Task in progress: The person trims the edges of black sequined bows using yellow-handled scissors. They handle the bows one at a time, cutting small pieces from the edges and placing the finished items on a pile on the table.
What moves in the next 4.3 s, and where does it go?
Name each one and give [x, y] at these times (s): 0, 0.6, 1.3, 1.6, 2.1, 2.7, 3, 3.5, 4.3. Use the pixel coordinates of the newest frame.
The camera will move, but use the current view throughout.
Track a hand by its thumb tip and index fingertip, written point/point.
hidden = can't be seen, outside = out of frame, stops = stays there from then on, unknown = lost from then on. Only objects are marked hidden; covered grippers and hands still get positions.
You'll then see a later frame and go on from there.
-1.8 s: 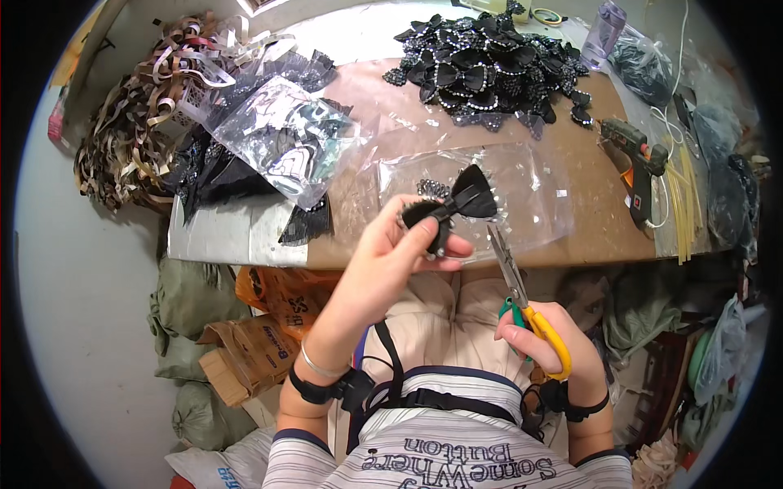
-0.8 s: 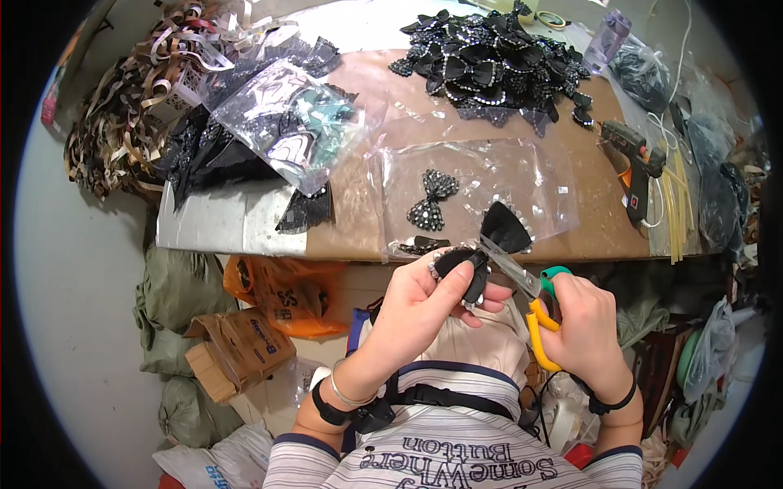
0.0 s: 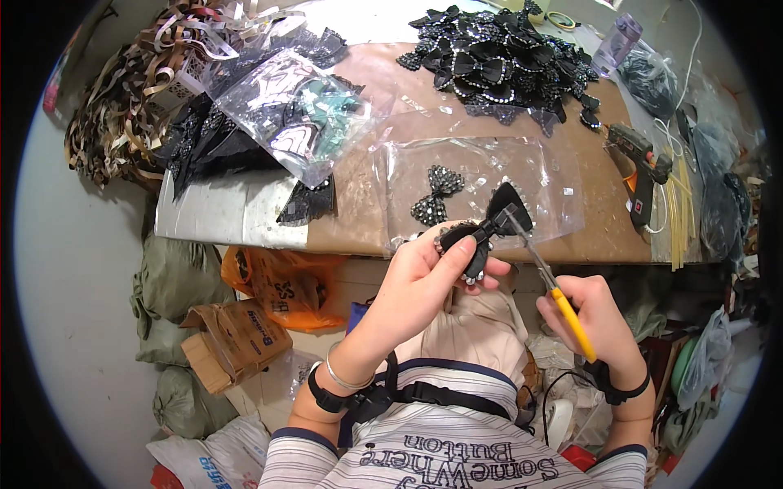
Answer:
scissors with yellow and green handles: [554, 290] [550, 304] [547, 299] [560, 291] [584, 287] [545, 293] [548, 287] [552, 282] [565, 281]
black sequined bow: [486, 230] [486, 230] [490, 231] [505, 219] hidden hidden hidden hidden hidden
black sequined bow: [438, 196] [438, 196] [438, 196] [438, 196] [438, 196] [474, 207] [480, 222] [482, 238] [496, 244]
left hand: [468, 237]/[490, 242] [461, 238]/[489, 247] [475, 254]/[489, 221] [487, 235]/[503, 221] [458, 144]/[444, 132] [461, 216]/[475, 200] [464, 237]/[477, 213] [464, 243]/[483, 229] [479, 255]/[496, 237]
right hand: [539, 313]/[556, 313] [545, 338]/[546, 349] [540, 334]/[551, 344] [547, 318]/[558, 326] [566, 315]/[567, 325] [536, 312]/[548, 305] [551, 307]/[566, 292] [559, 296]/[573, 283] [568, 293]/[580, 277]

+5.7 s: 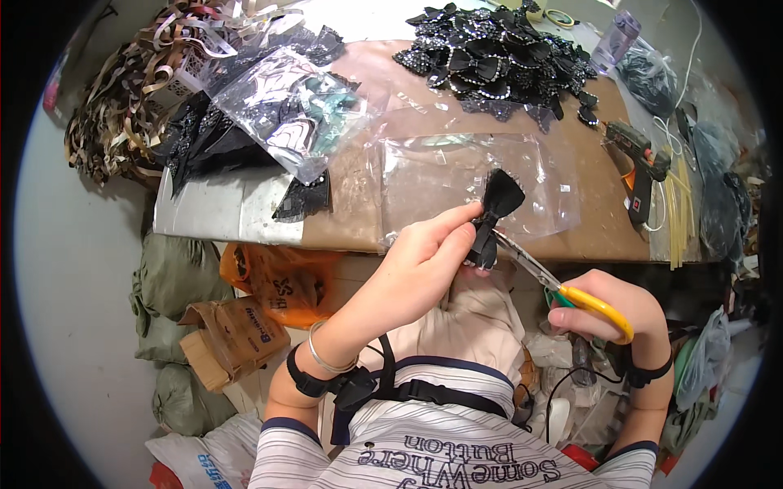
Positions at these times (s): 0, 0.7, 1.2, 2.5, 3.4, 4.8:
scissors with yellow and green handles: [559, 289] [559, 279] [560, 277] [534, 253] [540, 296] [544, 275]
black sequined bow: [418, 236] [418, 236] hidden [480, 264] [465, 254] [484, 225]
left hand: [470, 230]/[483, 211] [475, 232]/[498, 219] [478, 226]/[500, 212] [461, 305]/[484, 265] [451, 270]/[453, 244] [468, 232]/[474, 220]
right hand: [551, 324]/[567, 325] [558, 318]/[563, 332] [558, 311]/[570, 322] [508, 264]/[495, 272] [545, 320]/[557, 293] [532, 294]/[550, 294]

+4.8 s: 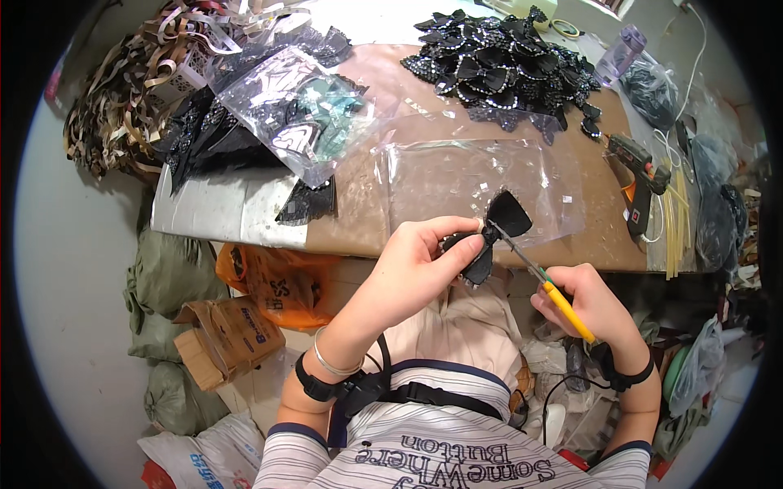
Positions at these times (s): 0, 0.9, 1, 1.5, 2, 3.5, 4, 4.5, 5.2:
scissors with yellow and green handles: [547, 285] [552, 281] [553, 282] [551, 281] [573, 264] [585, 211] [609, 220] [607, 224] [535, 220]
black sequined bow: [491, 235] [489, 221] [492, 222] [497, 228] [464, 170] hidden hidden hidden hidden
clear plastic backing sheet: [482, 196] [482, 196] [482, 196] [482, 196] [482, 196] [483, 197] [486, 194] [479, 191] [264, 306]
clear plastic bag with black writing: [295, 114] [295, 114] [295, 114] [295, 114] [295, 114] [486, 161] [482, 171] [478, 180] [254, 284]
left hand: [477, 242]/[481, 230] [470, 227]/[483, 211] [473, 230]/[485, 214] [476, 239]/[485, 220] [454, 180]/[459, 159] [384, 212]/[399, 213] [332, 187]/[347, 174] [390, 179]/[355, 146] [228, 356]/[224, 327]
right hand: [535, 303]/[552, 303] [551, 313]/[554, 321] [553, 313]/[555, 322] [543, 307]/[556, 317] [560, 284]/[564, 298] [571, 224]/[571, 225] [598, 219]/[584, 225] [597, 222]/[585, 224] [531, 203]/[502, 203]

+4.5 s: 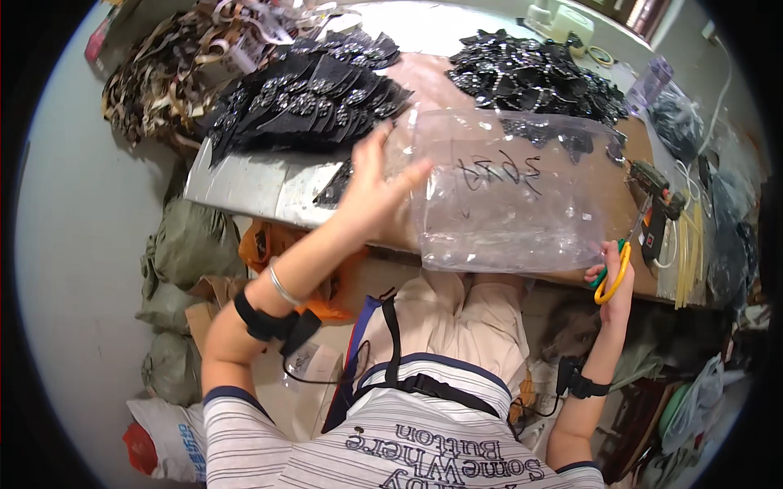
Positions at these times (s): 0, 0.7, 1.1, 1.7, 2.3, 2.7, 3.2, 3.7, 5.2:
scissors with yellow and green handles: [623, 247] [556, 229] [436, 232] [395, 245] [366, 249] [384, 255] [419, 243] [427, 241] [376, 255]
clear plastic backing sheet: [508, 202] [281, 286] [236, 406] [309, 371] [295, 380] [295, 380] [295, 380] [295, 380] hidden
clear plastic bag with black writing: [508, 189] [281, 259] [232, 403] [309, 371] [295, 380] [295, 380] [295, 380] [295, 380] hidden
clear plastic bag: hidden hidden [222, 327] [222, 327] [222, 327] [242, 316] [242, 317] [236, 320] [229, 319]
sheet of black sequined bows: hidden hidden [222, 327] [222, 327] [222, 327] [242, 316] [244, 317] [238, 320] [237, 323]
left hand: [431, 174]/[401, 142] [243, 322]/[244, 295] [271, 421]/[275, 419] [316, 356]/[320, 346] [251, 351]/[260, 343] [242, 336]/[250, 330] [249, 331]/[255, 328] [244, 334]/[252, 331] [197, 384]/[195, 350]
right hand: [614, 244]/[602, 246] [554, 212]/[528, 211] [432, 232]/[423, 241] [387, 239]/[388, 249] [360, 252]/[369, 257] [376, 263]/[386, 261] [415, 265]/[419, 260] [420, 244]/[426, 246] [355, 266]/[349, 269]

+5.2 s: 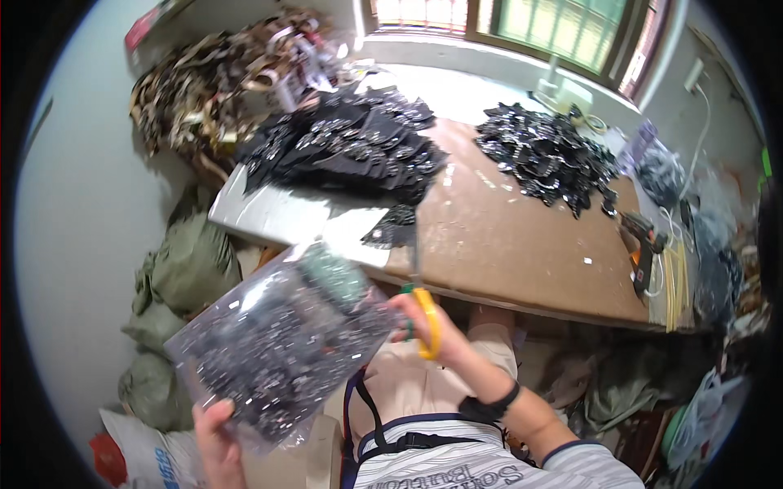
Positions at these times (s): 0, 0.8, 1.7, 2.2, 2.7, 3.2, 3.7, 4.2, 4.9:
scissors with yellow and green handles: [417, 293] [611, 300] [621, 315] [603, 325] [606, 306] [593, 290] [588, 293] [591, 293] [581, 284]
clear plastic bag: [284, 340] [526, 264] [326, 134] [368, 151] [405, 161] stops
sheet of black sequined bows: [281, 348] [517, 271] [507, 277] [502, 279] [508, 267] [516, 260] stops
left hand: [227, 407]/[223, 374] [467, 245]/[453, 223] [294, 237]/[272, 209] [394, 206]/[416, 173] [531, 291]/[521, 259] [536, 288]/[539, 269] [532, 304]/[540, 293] [529, 303]/[527, 298] [528, 291]/[533, 290]
right hand: [400, 302]/[389, 306] [596, 301]/[599, 303] [615, 304]/[607, 303] [599, 321]/[587, 325] [596, 302]/[586, 305] [577, 296]/[565, 288] [565, 304]/[559, 296] [564, 305]/[559, 295] [561, 295]/[556, 290]

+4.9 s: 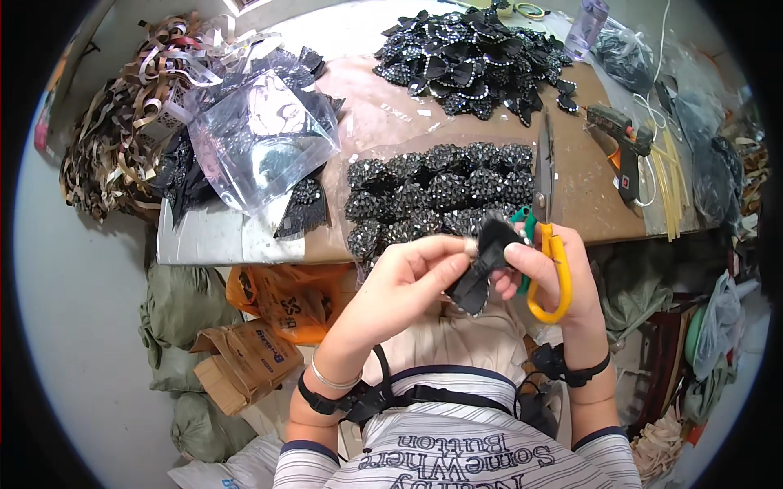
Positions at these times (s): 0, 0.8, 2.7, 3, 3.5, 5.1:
scissors with yellow and green handles: [542, 227] [553, 275] [551, 289] [549, 283] [559, 288] [563, 174]
black sequined bow: [483, 265] [473, 240] [486, 242] [488, 237] [509, 240] hidden
left hand: [461, 257]/[473, 249] [449, 249]/[454, 227] [462, 242]/[476, 228] [462, 238]/[476, 225] [483, 237]/[490, 223] [380, 279]/[393, 257]
right hand: [514, 249]/[507, 239] [555, 294]/[572, 272] [547, 315]/[566, 313] [545, 304]/[562, 300] [552, 315]/[565, 316] [572, 192]/[577, 181]

